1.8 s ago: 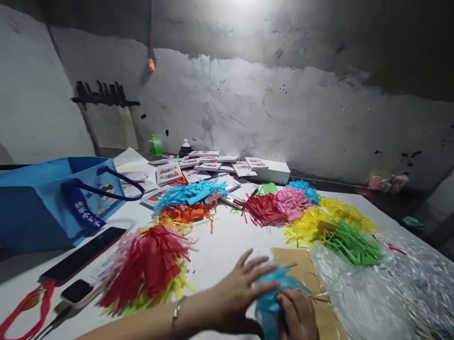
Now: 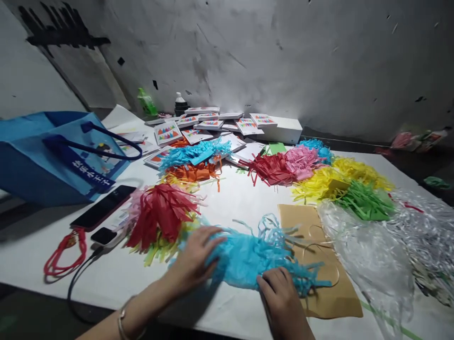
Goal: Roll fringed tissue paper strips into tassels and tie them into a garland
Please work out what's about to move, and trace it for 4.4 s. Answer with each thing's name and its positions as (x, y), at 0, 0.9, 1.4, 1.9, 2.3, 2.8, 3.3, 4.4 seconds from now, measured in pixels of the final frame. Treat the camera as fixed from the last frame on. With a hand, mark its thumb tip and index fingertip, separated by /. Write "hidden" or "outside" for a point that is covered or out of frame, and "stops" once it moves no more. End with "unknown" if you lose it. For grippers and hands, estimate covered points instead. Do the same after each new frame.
blue fringed tissue paper strip: (245, 258) (247, 262) (247, 263) (251, 264) (247, 258) (248, 263) (254, 272) (253, 271)
left hand: (217, 258)/(227, 243) (241, 295)/(244, 283) (238, 281)/(241, 287) (241, 250)/(239, 257) (237, 248)/(237, 253) (242, 269)/(240, 276) (240, 274)/(240, 281) (249, 274)/(246, 274)
right hand: (264, 285)/(255, 278) (261, 286)/(254, 290) (260, 286)/(253, 281) (263, 250)/(264, 258) (261, 267)/(250, 264) (260, 271)/(248, 271) (281, 285)/(277, 264) (255, 280)/(252, 280)

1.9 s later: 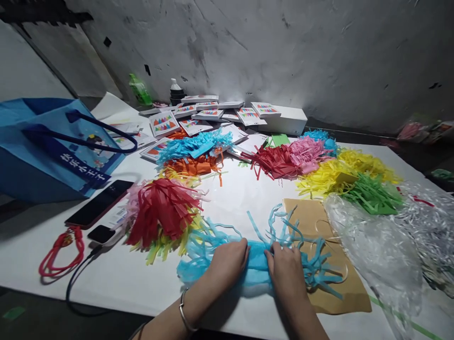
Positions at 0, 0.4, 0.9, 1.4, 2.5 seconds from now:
blue fringed tissue paper strip: (257, 261) (253, 254) (254, 260) (261, 269) (260, 268)
left hand: (246, 246)/(244, 253) (242, 244)/(241, 249) (248, 266)/(246, 273) (246, 271)/(247, 278) (255, 270)/(253, 271)
right hand: (269, 246)/(270, 254) (268, 264)/(257, 261) (267, 269)/(254, 268) (290, 283)/(285, 262) (262, 278)/(259, 277)

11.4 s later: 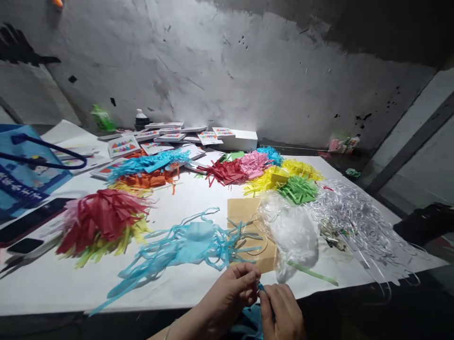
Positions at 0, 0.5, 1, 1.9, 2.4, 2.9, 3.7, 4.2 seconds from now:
blue fringed tissue paper strip: (255, 307) (240, 312) (269, 312) hidden hidden (287, 316) (233, 306) (224, 323)
left hand: (259, 273)/(258, 279) (241, 274)/(240, 282) (274, 235)/(272, 242) (290, 231)/(288, 228) (294, 231)/(292, 228) (286, 247)/(279, 252) (222, 282)/(224, 294) (216, 294)/(216, 303)
right hand: (264, 295)/(258, 293) (246, 293)/(241, 294) (282, 288)/(275, 288) unknown

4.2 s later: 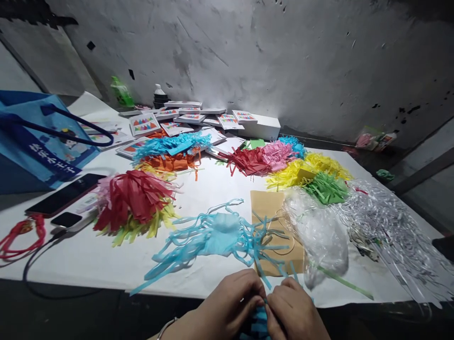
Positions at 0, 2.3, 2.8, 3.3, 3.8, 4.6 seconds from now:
blue fringed tissue paper strip: (260, 319) hidden (218, 201) (173, 191) stops
blue fringed tissue paper strip: (221, 234) (221, 234) (221, 234) (223, 237) (226, 256) (221, 254)

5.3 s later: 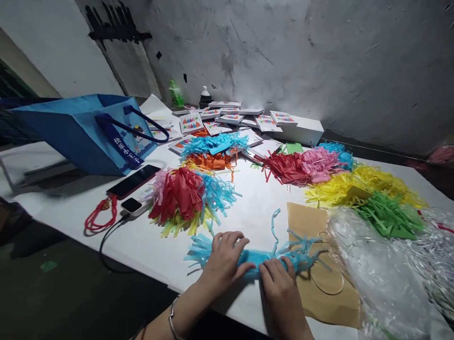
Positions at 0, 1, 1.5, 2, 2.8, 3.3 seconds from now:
blue fringed tissue paper strip: (254, 260) (253, 263) (254, 276) (252, 275) (256, 279) (255, 274)
left hand: (251, 260)/(250, 249) (247, 261)/(244, 254) (245, 272)/(241, 277) (246, 271)/(246, 275) (243, 267)/(244, 272) (252, 272)/(250, 279)
right hand: (265, 273)/(256, 270) (262, 270)/(257, 278) (272, 279)/(263, 285) (264, 279)/(258, 280) (273, 280)/(267, 286) (262, 282)/(255, 283)

